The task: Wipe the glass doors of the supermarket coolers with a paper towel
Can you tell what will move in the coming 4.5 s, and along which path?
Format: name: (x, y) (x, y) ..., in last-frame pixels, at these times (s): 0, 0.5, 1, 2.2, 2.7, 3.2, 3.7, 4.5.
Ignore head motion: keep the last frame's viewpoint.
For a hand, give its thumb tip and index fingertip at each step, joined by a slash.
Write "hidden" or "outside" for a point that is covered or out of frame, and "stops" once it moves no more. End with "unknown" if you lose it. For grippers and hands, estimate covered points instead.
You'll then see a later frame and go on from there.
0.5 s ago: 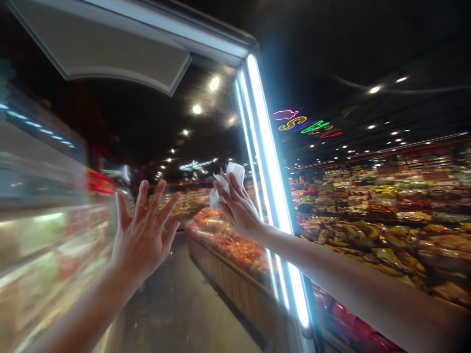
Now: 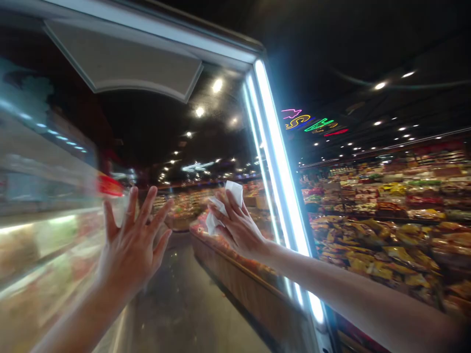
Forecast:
white paper towel: (227, 202) (213, 180) (206, 184) (108, 272) (140, 250) (154, 287) (214, 303) (276, 266)
left hand: (172, 232)/(173, 200) (145, 243)/(145, 206) (150, 240)/(151, 203) (58, 311)/(44, 274) (65, 334)/(50, 300) outside/(75, 321) (163, 333)/(154, 302) (223, 296)/(223, 268)
right hand: (215, 222)/(209, 199) (203, 201)/(192, 185) (199, 202)/(185, 188) (103, 278)/(79, 257) (125, 274)/(110, 245) (146, 302)/(139, 273) (203, 300)/(200, 273) (263, 264)/(271, 241)

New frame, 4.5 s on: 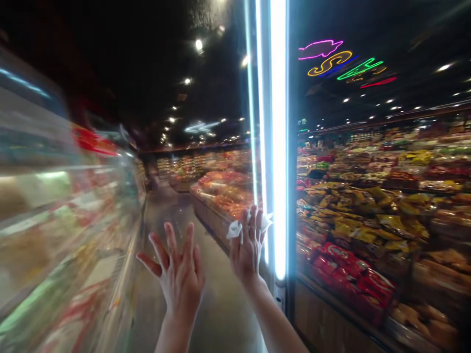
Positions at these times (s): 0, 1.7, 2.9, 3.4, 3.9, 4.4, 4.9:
white paper towel: (249, 226) (82, 292) (178, 279) (238, 274) (255, 272) (187, 265) (62, 232)
left hand: (193, 248)/(190, 225) (41, 333)/(3, 314) (120, 318)/(96, 299) (178, 304)/(177, 282) (191, 303)/(193, 280) (119, 309)/(115, 284) (52, 292)/(42, 264)
right hand: (238, 223)/(248, 201) (62, 303)/(46, 279) (170, 288)/(163, 268) (230, 281)/(231, 262) (243, 275)/(254, 257) (175, 275)/(170, 259) (57, 263)/(20, 245)

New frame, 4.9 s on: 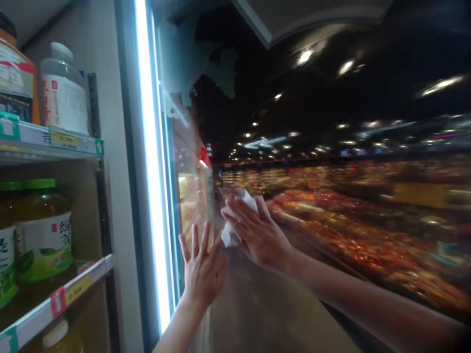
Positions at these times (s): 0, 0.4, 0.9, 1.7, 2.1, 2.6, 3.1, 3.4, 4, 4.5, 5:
white paper towel: (240, 216) (218, 170) (238, 162) (332, 160) (361, 108) (366, 36) (270, 70) (235, 82) (215, 94) (235, 92) (242, 137)
left hand: (221, 258)/(222, 235) (215, 231)/(209, 207) (226, 225)/(222, 200) (309, 180)/(319, 149) (331, 152)/(349, 120) (301, 117)/(309, 90) (240, 102)/(238, 80) (214, 111)/(213, 90) (218, 152)/(209, 126) (218, 190)/(207, 163) (242, 200)/(237, 173)
right hand: (234, 238)/(222, 218) (211, 189)/(204, 167) (229, 172)/(226, 148) (323, 165)/(319, 136) (350, 116)/(340, 89) (339, 58)/(336, 29) (260, 74)/(253, 49) (227, 85)/(218, 64) (208, 101)/(199, 82) (216, 117)/(216, 89) (234, 142)/(227, 117)

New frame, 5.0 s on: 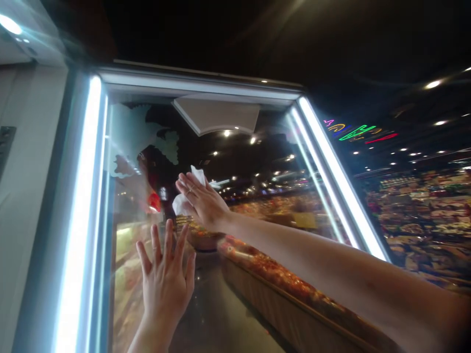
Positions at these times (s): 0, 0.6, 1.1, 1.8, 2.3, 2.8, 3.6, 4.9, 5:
white paper towel: (190, 190) (255, 182) (287, 173) (293, 190) (249, 240) (224, 222) (215, 261) (329, 271) (337, 274)
left hand: (194, 254)/(187, 226) (240, 223)/(235, 198) (262, 213)/(263, 190) (256, 234)/(255, 209) (226, 254)/(226, 224) (194, 272)/(192, 239) (179, 328)/(175, 293) (288, 308)/(287, 276) (287, 307)/(288, 275)
right hand: (184, 194)/(177, 174) (249, 190)/(241, 174) (279, 189)/(275, 170) (281, 210)/(288, 187) (242, 253)/(231, 229) (215, 249)/(210, 222) (204, 292)/(208, 260) (314, 283)/(318, 256) (320, 279)/(324, 253)

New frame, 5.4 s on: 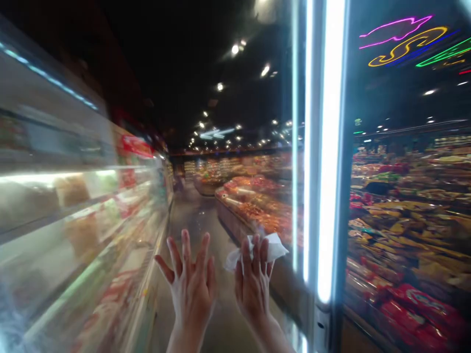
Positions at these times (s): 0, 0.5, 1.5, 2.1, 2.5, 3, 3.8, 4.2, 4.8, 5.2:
white paper towel: (257, 251) (196, 243) (145, 281) (217, 254) (262, 246) (278, 264) (181, 293) (138, 326) (192, 292) (260, 287)
left hand: (209, 259)/(206, 236) (150, 281)/(144, 258) (107, 303)/(86, 283) (167, 290)/(159, 270) (202, 286)/(201, 265) (208, 281)/(211, 258) (121, 309)/(111, 283) (92, 351)/(85, 319) outside/(124, 322) outside/(181, 323)
right hand: (242, 253)/(251, 233) (181, 263)/(181, 243) (140, 285)/(127, 267) (206, 270)/(207, 251) (245, 259)/(254, 241) (259, 263)/(274, 246) (169, 302)/(165, 284) (129, 336)/(116, 316) (175, 315)/(172, 296) (237, 310)/(247, 291)

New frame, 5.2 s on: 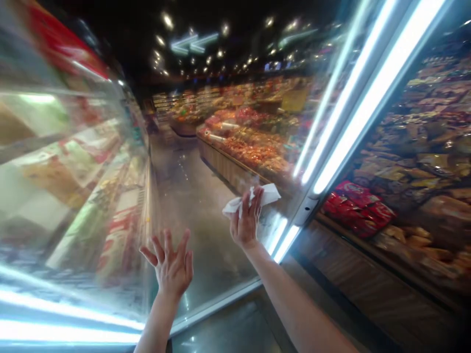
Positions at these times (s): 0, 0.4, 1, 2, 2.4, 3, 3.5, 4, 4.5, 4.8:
white paper towel: (252, 198) (283, 199) (271, 228) (195, 234) (145, 240) (127, 255) (181, 266) (216, 268) (247, 251) (258, 254)
left hand: (186, 251)/(187, 234) (239, 242)/(251, 226) (235, 240)/(247, 230) (169, 255)/(168, 250) (147, 264)/(141, 258) (142, 274)/(125, 275) (172, 275)/(164, 279) (198, 273)/(197, 273) (226, 265)/(233, 261) (237, 259)/(246, 254)
right hand: (231, 217)/(243, 202) (269, 213)/(289, 198) (260, 225)/(275, 218) (188, 240)/(178, 236) (149, 253)/(130, 249) (136, 265)/(116, 254) (175, 269)/(169, 268) (208, 264)/(209, 263) (238, 254)/(244, 253) (249, 251)/(256, 248)

